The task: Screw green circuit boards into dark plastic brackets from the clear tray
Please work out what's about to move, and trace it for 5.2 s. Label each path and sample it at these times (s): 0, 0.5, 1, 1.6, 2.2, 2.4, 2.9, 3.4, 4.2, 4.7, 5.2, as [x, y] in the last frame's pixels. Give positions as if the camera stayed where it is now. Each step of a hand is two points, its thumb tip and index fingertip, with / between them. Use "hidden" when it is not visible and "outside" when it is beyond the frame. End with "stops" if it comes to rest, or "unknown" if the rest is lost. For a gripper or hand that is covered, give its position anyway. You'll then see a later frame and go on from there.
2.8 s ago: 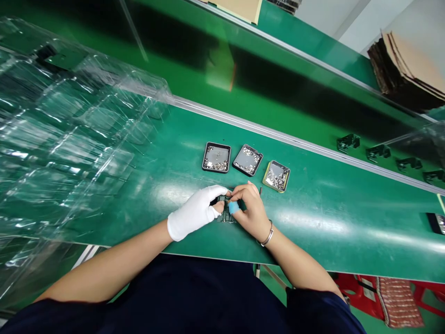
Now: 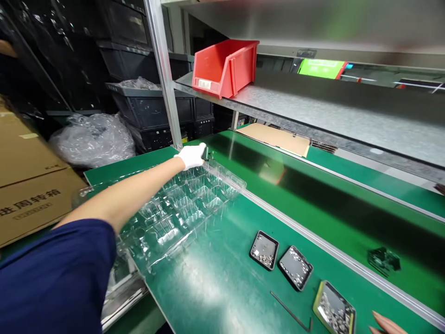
dark green plastic bracket: [205, 153] [241, 317] [268, 318] [259, 314] [259, 314] [259, 314] [256, 320] [260, 330] [264, 323] [267, 323] [262, 311]
left hand: [207, 164]/[208, 152] [227, 332]/[232, 294] [262, 236]/[259, 239] [272, 256]/[268, 258] outside outside outside/[262, 296] outside/[267, 313] [267, 322]/[273, 320] [267, 330]/[273, 301] [254, 306]/[256, 275]

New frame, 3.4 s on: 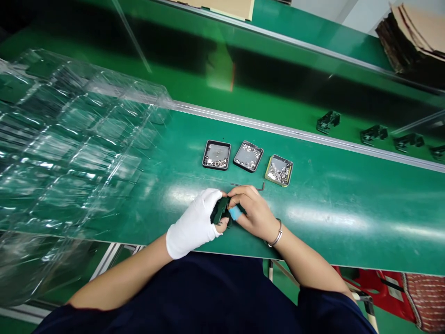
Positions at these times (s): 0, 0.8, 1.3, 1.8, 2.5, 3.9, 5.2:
dark green plastic bracket: [221, 210] [222, 205] [227, 203] [223, 198] [223, 201] [220, 213] [208, 197]
left hand: [227, 215]/[227, 197] [226, 203]/[232, 199] [229, 206]/[230, 188] [215, 199]/[213, 178] [220, 212]/[223, 189] [218, 202]/[218, 207] [206, 207]/[204, 186]
right hand: [235, 208]/[230, 209] [234, 206]/[233, 206] [248, 184]/[244, 183] [250, 151]/[249, 151] [231, 199]/[230, 201] [232, 209]/[222, 205] [235, 196]/[224, 195]

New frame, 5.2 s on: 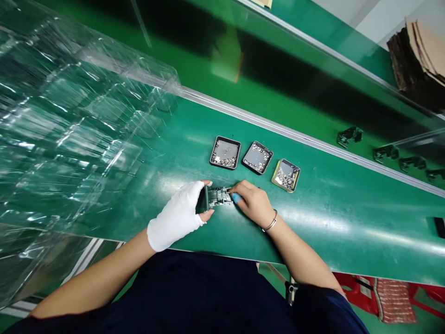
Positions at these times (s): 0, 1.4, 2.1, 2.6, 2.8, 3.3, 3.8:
dark green plastic bracket: [214, 198] [225, 201] [236, 208] [236, 208] [236, 208] [231, 206] [231, 208]
left hand: [210, 207]/[210, 185] [220, 208]/[226, 185] [236, 190]/[239, 181] [236, 206]/[226, 214] [232, 198]/[235, 185] [229, 198]/[236, 192] [234, 196]/[235, 195]
right hand: [240, 197]/[228, 195] [234, 213]/[229, 210] [295, 178]/[290, 173] [250, 212]/[244, 212] [246, 200]/[243, 201] [239, 201]/[234, 201] [238, 201]/[236, 202]

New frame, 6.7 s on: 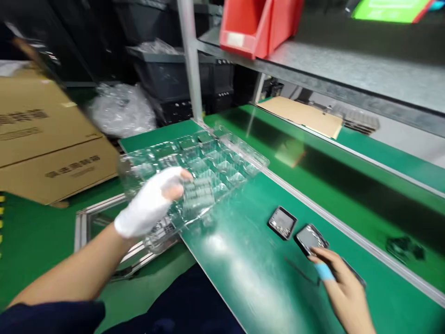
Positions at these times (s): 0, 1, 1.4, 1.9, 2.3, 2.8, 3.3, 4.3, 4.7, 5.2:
dark green plastic bracket: hidden [289, 282] [291, 281] [286, 278] [286, 278] [282, 276] [282, 283] [284, 281] [287, 284] [283, 286]
right hand: [318, 268]/[311, 253] [283, 291]/[290, 261] [284, 293]/[290, 263] [296, 293]/[302, 263] [298, 326]/[284, 309] [305, 285]/[302, 287] [293, 287]/[290, 286] [292, 291]/[287, 284] [299, 290]/[296, 280] [293, 302]/[286, 285]

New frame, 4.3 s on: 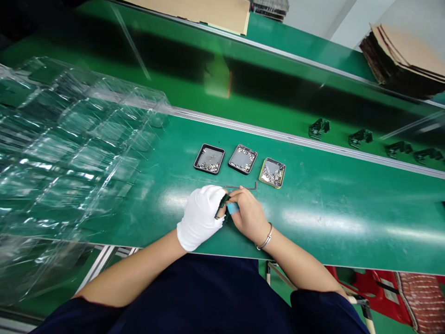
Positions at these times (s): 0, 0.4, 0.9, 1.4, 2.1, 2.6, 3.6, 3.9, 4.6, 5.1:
left hand: [222, 203]/[227, 196] [228, 208]/[229, 193] [225, 203]/[226, 203] [209, 191]/[211, 184] [216, 191]/[221, 184] [218, 188]/[223, 181] [227, 198]/[227, 203] [233, 191]/[226, 201] [205, 172]/[205, 180] [224, 218]/[225, 189]
right hand: [233, 206]/[226, 205] [236, 202]/[230, 198] [237, 211]/[226, 205] [249, 155]/[243, 156] [248, 158]/[247, 157] [250, 158]/[248, 154] unknown

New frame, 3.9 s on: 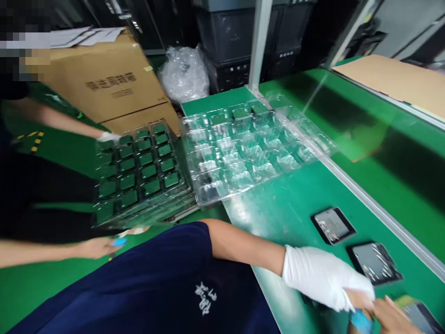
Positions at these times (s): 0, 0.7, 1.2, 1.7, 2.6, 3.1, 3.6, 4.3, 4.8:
dark green plastic bracket: [316, 288] [316, 288] [316, 283] [295, 236] [322, 274] [315, 270] [308, 271] [330, 282] [330, 282]
left hand: [358, 293]/[340, 291] [329, 236]/[320, 241] [312, 294]/[326, 264] [294, 235]/[293, 213] [330, 273]/[327, 262] [320, 265]/[317, 254] [300, 288]/[317, 257] [342, 314]/[313, 309] [320, 302]/[302, 293]
right hand: [339, 299]/[329, 282] outside/[413, 325] [401, 326]/[390, 314] [360, 258]/[347, 251] [376, 298]/[367, 292] [383, 320]/[374, 312] [343, 319]/[326, 301] outside/[330, 315] [321, 310]/[319, 312]

